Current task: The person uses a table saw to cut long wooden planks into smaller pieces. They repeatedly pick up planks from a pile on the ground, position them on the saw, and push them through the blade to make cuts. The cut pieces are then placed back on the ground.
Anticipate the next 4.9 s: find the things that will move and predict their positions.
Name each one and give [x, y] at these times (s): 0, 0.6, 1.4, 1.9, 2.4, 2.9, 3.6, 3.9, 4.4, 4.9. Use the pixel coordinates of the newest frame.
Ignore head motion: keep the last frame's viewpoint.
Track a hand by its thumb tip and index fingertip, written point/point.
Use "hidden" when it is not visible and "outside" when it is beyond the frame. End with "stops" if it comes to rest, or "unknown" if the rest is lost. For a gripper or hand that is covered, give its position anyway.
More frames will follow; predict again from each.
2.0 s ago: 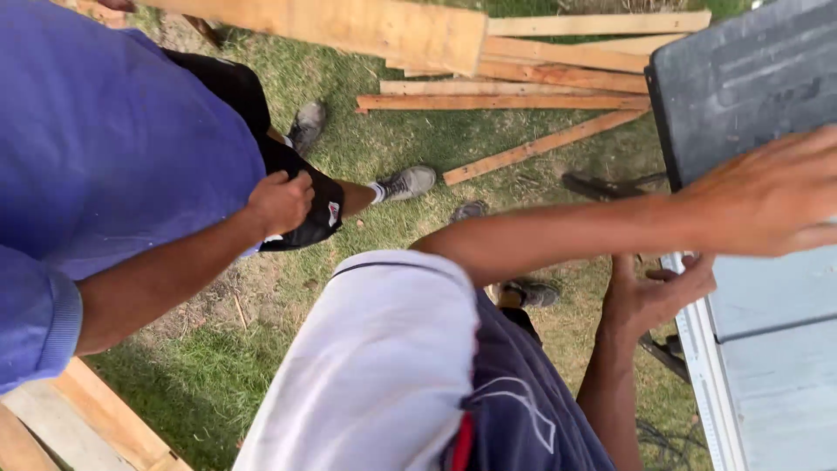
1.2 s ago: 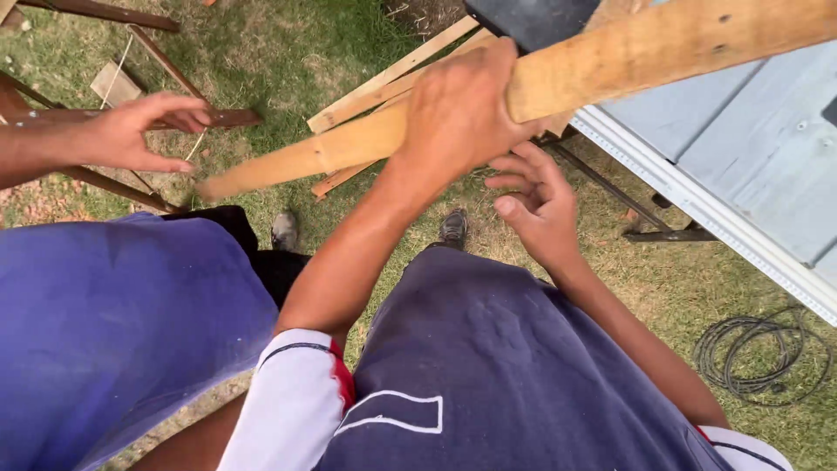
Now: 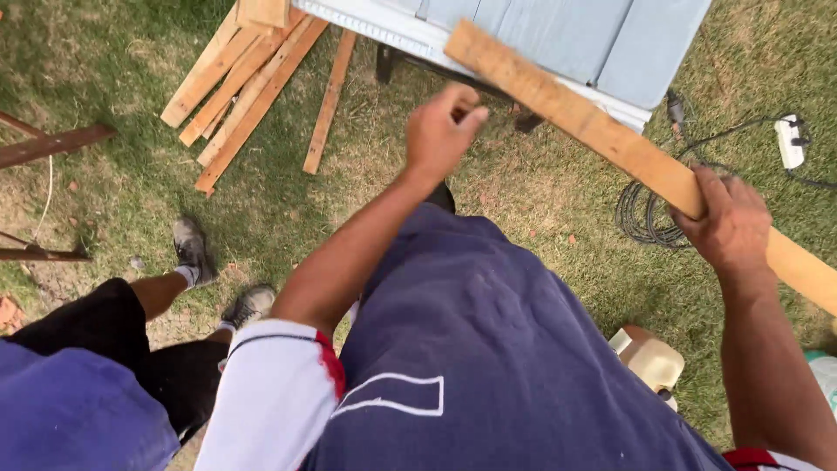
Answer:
long wooden plank: [660, 173] [729, 87] outside outside outside outside outside outside outside outside
left hand: [485, 114]/[477, 103] [512, 1]/outside outside outside outside outside outside outside outside outside
right hand: [674, 208]/[697, 168] [744, 144]/[774, 92] [777, 75]/[810, 23] [785, 68]/[815, 18] [791, 54]/[820, 9] [791, 50]/[825, 3] [798, 42]/outside [801, 39]/outside [802, 30]/outside [806, 23]/outside

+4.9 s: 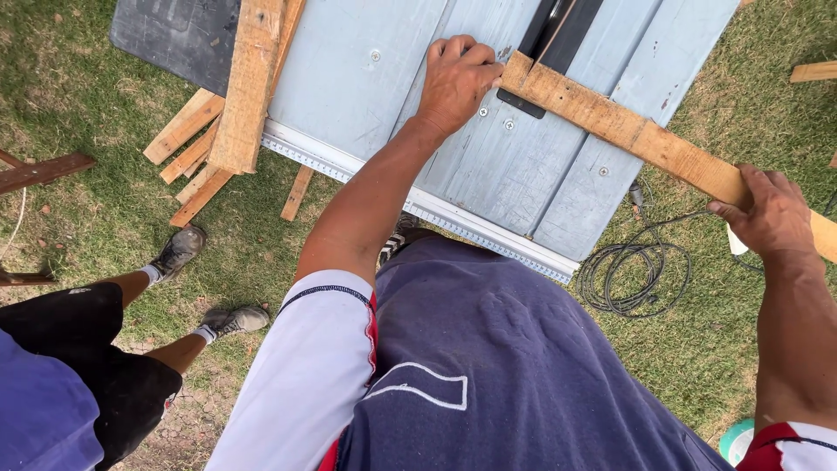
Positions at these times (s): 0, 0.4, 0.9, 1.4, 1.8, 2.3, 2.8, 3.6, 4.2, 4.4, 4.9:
long wooden plank: [683, 157] [688, 157] [689, 153] [693, 154] [696, 155] [718, 145] [732, 281] [140, 404] outside outside hidden
left hand: [491, 75]/[497, 77] [489, 70]/[500, 72] [486, 65]/[500, 69] [491, 65]/[503, 67] [495, 61]/[505, 67] [507, 58]/[502, 64] [434, 145]/[426, 120] [234, 369]/[235, 363] outside [141, 253]/[98, 246] [283, 155]/[214, 85]
right hand: [710, 202]/[742, 164] [712, 200]/[741, 164] [713, 197]/[745, 159] [715, 195]/[745, 157] [714, 195]/[748, 155] [716, 183]/[755, 145] [657, 337]/[684, 333] [170, 443]/[141, 401] [342, 390]/[348, 387] [354, 366]/[358, 357] [335, 317]/[339, 300]

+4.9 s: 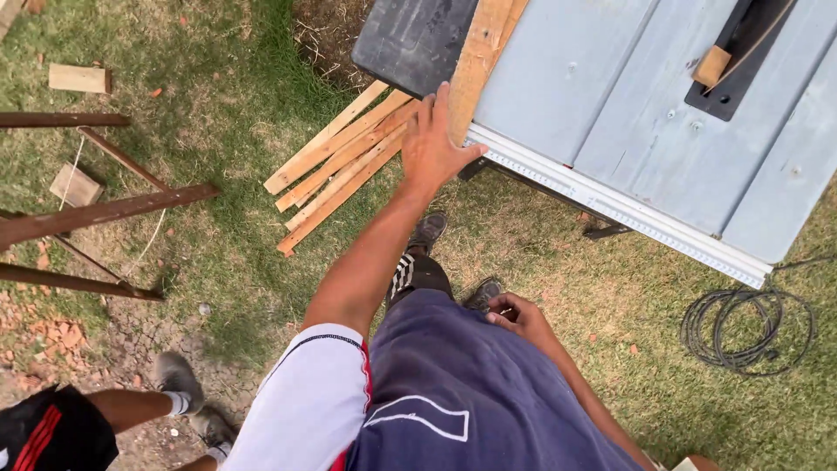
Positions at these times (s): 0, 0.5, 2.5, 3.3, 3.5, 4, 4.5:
long wooden plank with dark nail holes: [513, 16] outside [471, 365] [423, 344] [437, 230] [496, 147] [511, 128]
short wooden plank: [477, 55] [474, 87] outside outside [492, 419] [644, 334] [700, 252]
left hand: [484, 149]/[442, 85] [453, 184]/[429, 124] outside/[399, 452] [412, 431]/[428, 402] [456, 360]/[460, 344] [584, 272]/[580, 270] [630, 242]/[623, 226]
right hand: [489, 319]/[490, 304] [448, 137]/[455, 149] unknown

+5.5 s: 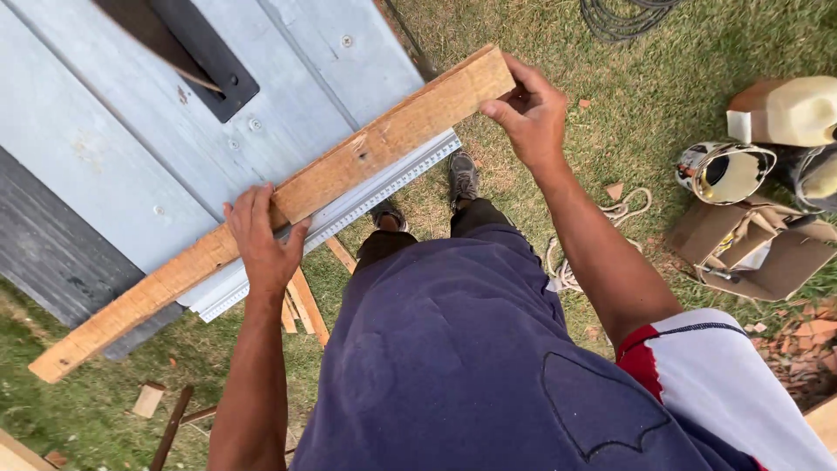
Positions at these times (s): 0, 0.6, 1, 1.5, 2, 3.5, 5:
long wooden plank with dark nail holes: [255, 216] [289, 211] [265, 234] [229, 246] [196, 266] [176, 180] [178, 167]
short wooden plank: [390, 135] [397, 136] [390, 150] [397, 124] [402, 127] [360, 21] [358, 8]
left hand: [308, 218]/[271, 187] [316, 219]/[280, 190] [320, 225]/[281, 192] [276, 246]/[221, 221] [225, 276]/[181, 251] [186, 191]/[126, 172] [187, 186]/[122, 166]
right hand: [482, 104]/[501, 59] [483, 106]/[504, 75] [478, 134]/[450, 69] [481, 122]/[452, 67] [468, 124]/[447, 74] outside outside

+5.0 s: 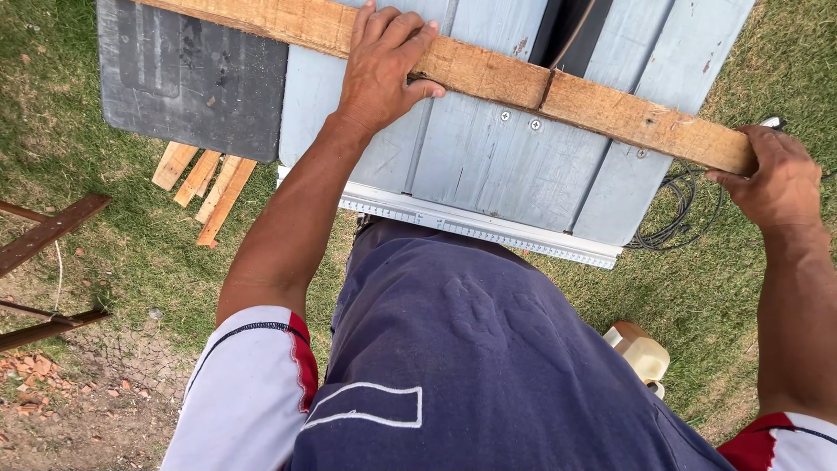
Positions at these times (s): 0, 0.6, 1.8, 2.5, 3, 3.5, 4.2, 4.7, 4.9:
long wooden plank with dark nail holes: [425, 56] [433, 93] [363, 78] [397, 77] [404, 70] [410, 62] [428, 59] stops
short wooden plank: [649, 124] [640, 195] [223, 81] [233, 77] [232, 68] [235, 61] [238, 49] [240, 47] [240, 43]
left hand: [450, 97]/[433, 26] [444, 126]/[430, 60] [245, 117]/[240, 40] [273, 115]/[268, 30] [271, 108]/[266, 20] [272, 101]/[267, 14] [273, 94]/[269, 6] [275, 91]/[270, 2] [275, 89]/outside
right hand: [707, 177]/[747, 129] [710, 233]/[740, 198] [644, 186]/[715, 153] [653, 176]/[713, 139] [656, 169]/[718, 131] [660, 163]/[722, 125] [664, 158]/[728, 120] stops

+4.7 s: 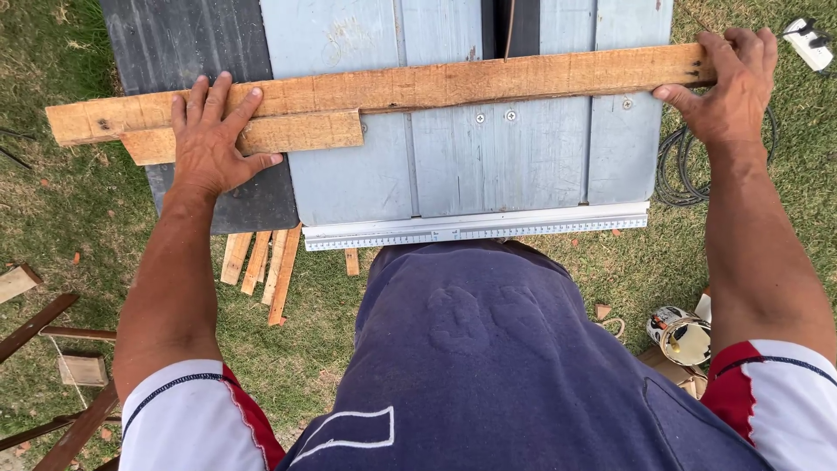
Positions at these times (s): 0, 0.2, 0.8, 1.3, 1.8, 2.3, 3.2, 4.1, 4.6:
long wooden plank with dark nail holes: [395, 88] [395, 84] [394, 81] [393, 78] [393, 78] [402, 74] [401, 68] [401, 62] [401, 56]
short wooden plank: [245, 135] [243, 131] [242, 128] [240, 124] [237, 103] [268, 86] [267, 81] [265, 72] [266, 65]
left hand: [280, 160]/[258, 93] [279, 158]/[256, 90] [278, 154]/[255, 88] [277, 148]/[254, 83] [269, 120]/[253, 66] [316, 115]/[301, 52] [314, 108]/[298, 44] [312, 100]/[296, 36] [312, 96]/[296, 31]
right hand: [650, 91]/[704, 33] [651, 90]/[703, 30] [651, 83]/[706, 24] [653, 79]/[706, 20] [653, 77]/[706, 15] [655, 74]/[709, 12] [654, 70]/[707, 8] [656, 60]/outside [659, 56]/outside

